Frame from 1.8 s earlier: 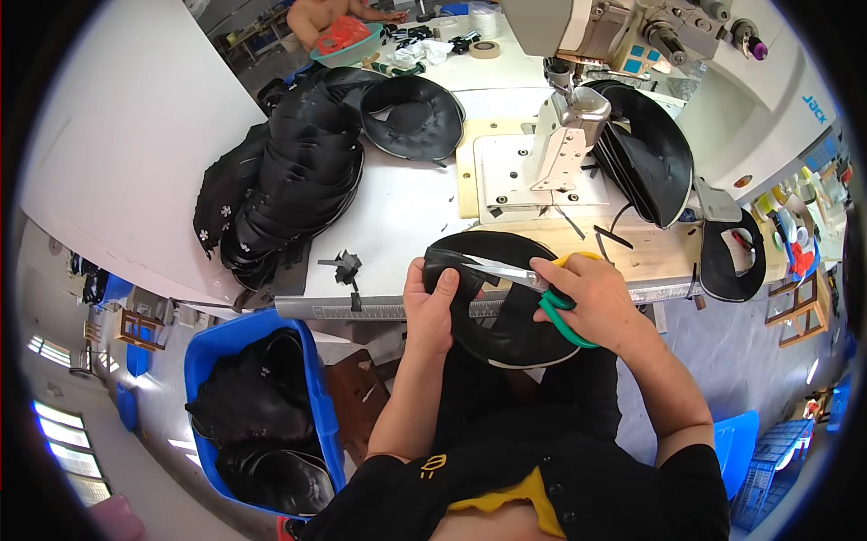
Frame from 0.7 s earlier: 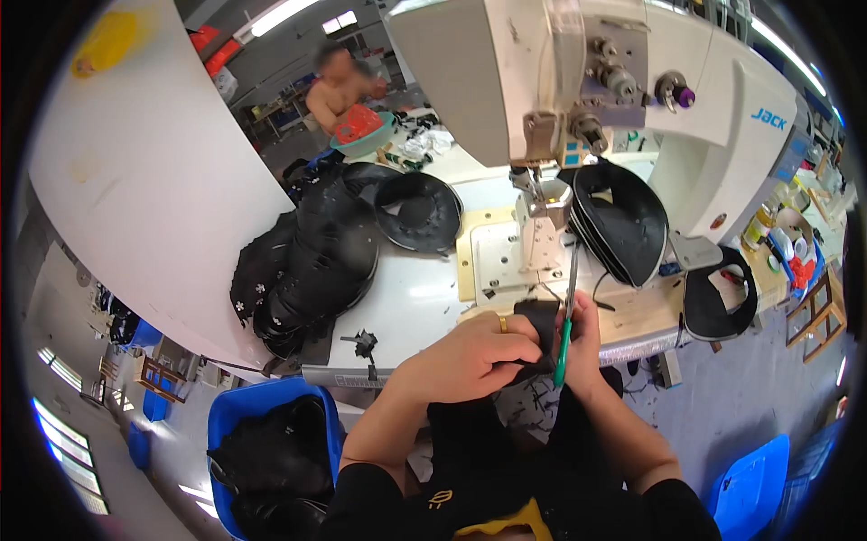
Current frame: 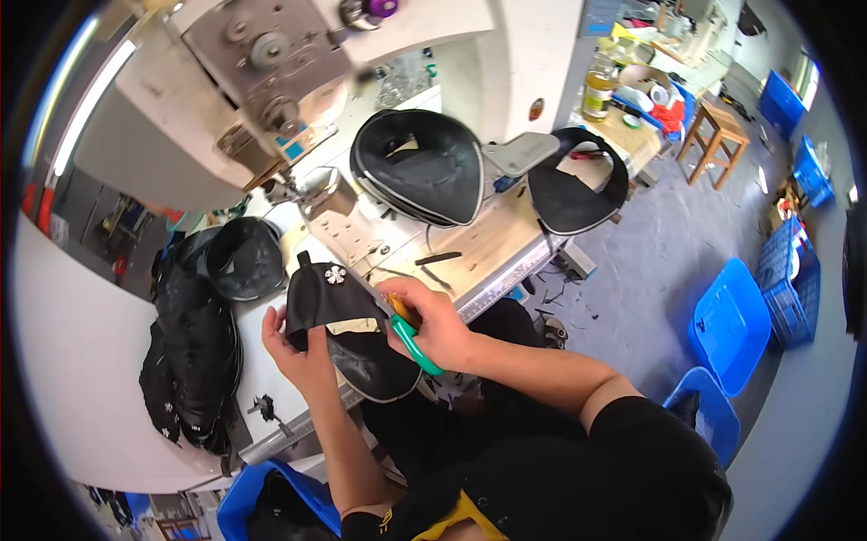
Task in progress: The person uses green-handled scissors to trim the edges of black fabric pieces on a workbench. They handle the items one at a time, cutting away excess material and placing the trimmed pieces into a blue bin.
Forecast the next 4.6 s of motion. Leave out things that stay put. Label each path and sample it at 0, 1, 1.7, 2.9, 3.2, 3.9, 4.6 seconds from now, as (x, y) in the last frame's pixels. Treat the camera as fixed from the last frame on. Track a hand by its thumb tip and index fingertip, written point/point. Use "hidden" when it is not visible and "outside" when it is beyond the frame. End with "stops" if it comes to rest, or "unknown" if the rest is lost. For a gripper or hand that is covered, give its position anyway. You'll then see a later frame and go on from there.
green and yellow handled scissors: (398, 322) (631, 197) (700, 247) (267, 523) (271, 483) (356, 323) (367, 344)
black fabric shoe upper: (352, 331) (575, 203) (621, 232) outside outside stops
left hand: (317, 324)/(277, 312) (530, 188)/(528, 187) (568, 265)/(540, 235) outside outside (260, 309)/(241, 311) (272, 328)/(232, 310)
right hand: (392, 332)/(385, 286) (619, 195)/(640, 187) (681, 252)/(684, 207) (271, 536)/(266, 524) (281, 500)/(276, 484) (361, 340)/(343, 325) (374, 372)/(345, 349)

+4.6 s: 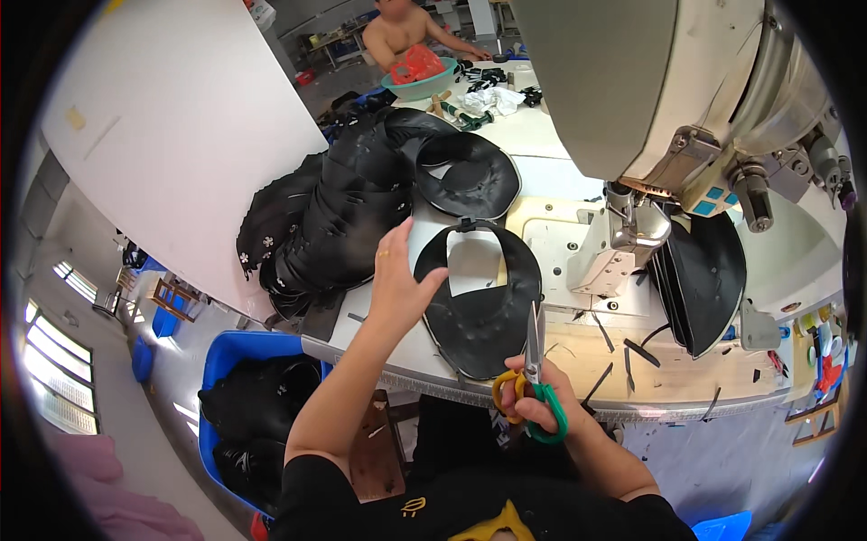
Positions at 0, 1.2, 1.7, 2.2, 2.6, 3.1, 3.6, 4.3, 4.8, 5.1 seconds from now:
green and yellow handled scissors: (532, 379) (515, 290) (499, 303) (491, 285) (489, 306) (548, 283) (544, 321) (552, 310) (562, 326) (559, 341)
black fabric shoe upper: (480, 300) (511, 364) (493, 358) (481, 337) (480, 338) (480, 331) (480, 337) (472, 343) stops
strip of black tape: hidden hidden hidden (462, 301) (470, 306) (460, 304) (460, 315) (439, 275) (376, 329) hidden
left hand: (439, 273)/(413, 225) (463, 274)/(462, 270) (484, 326)/(486, 325) (483, 324)/(497, 327) (483, 328)/(490, 338) (465, 319)/(481, 318) (468, 334)/(482, 333) (429, 277)/(424, 269) (371, 346)/(374, 334) (445, 278)/(445, 251)
right hand: (518, 409)/(507, 364) (506, 314)/(499, 268) (494, 328)/(488, 283) (488, 314)/(472, 271) (487, 331)/(479, 285) (524, 321)/(525, 261) (549, 336)/(529, 296) (560, 325)/(549, 288) (550, 346)/(555, 298) (539, 359)/(556, 310)

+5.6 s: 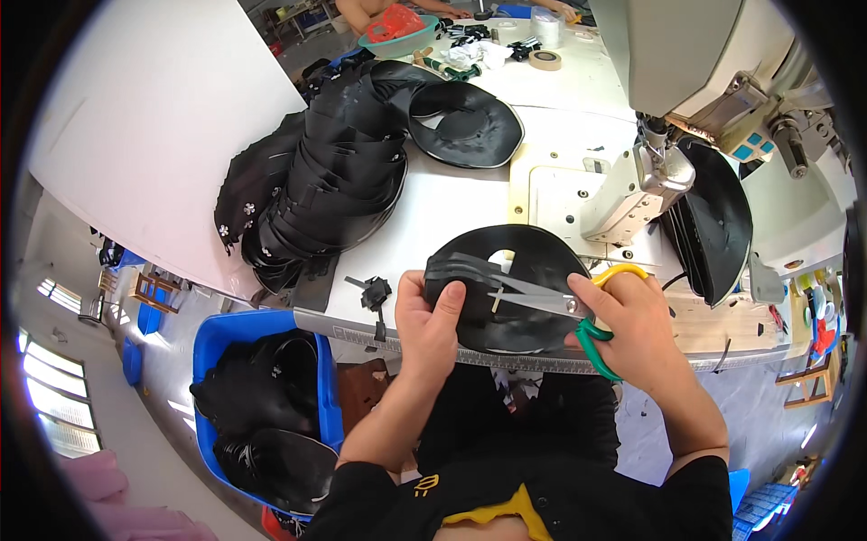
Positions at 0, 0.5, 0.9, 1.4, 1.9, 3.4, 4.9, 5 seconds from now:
green and yellow handled scissors: (583, 308) (577, 327) (584, 318) (589, 321) (606, 320) (582, 322) (572, 394) (577, 394)
black fabric shoe upper: (507, 289) (523, 296) (520, 307) (532, 310) (531, 311) (532, 311) (479, 362) (482, 366)
left hand: (455, 282)/(439, 280) (481, 320)/(468, 305) (487, 326)/(474, 315) (509, 337)/(501, 322) (483, 328)/(476, 316) (478, 319)/(470, 302) (417, 322)/(394, 294) (425, 335)/(398, 301)
right hand: (575, 336)/(578, 280) (572, 351)/(572, 300) (581, 339)/(575, 290) (584, 343)/(579, 294) (587, 362)/(592, 295) (577, 358)/(577, 296) (544, 410)/(558, 365) (548, 410)/(563, 365)

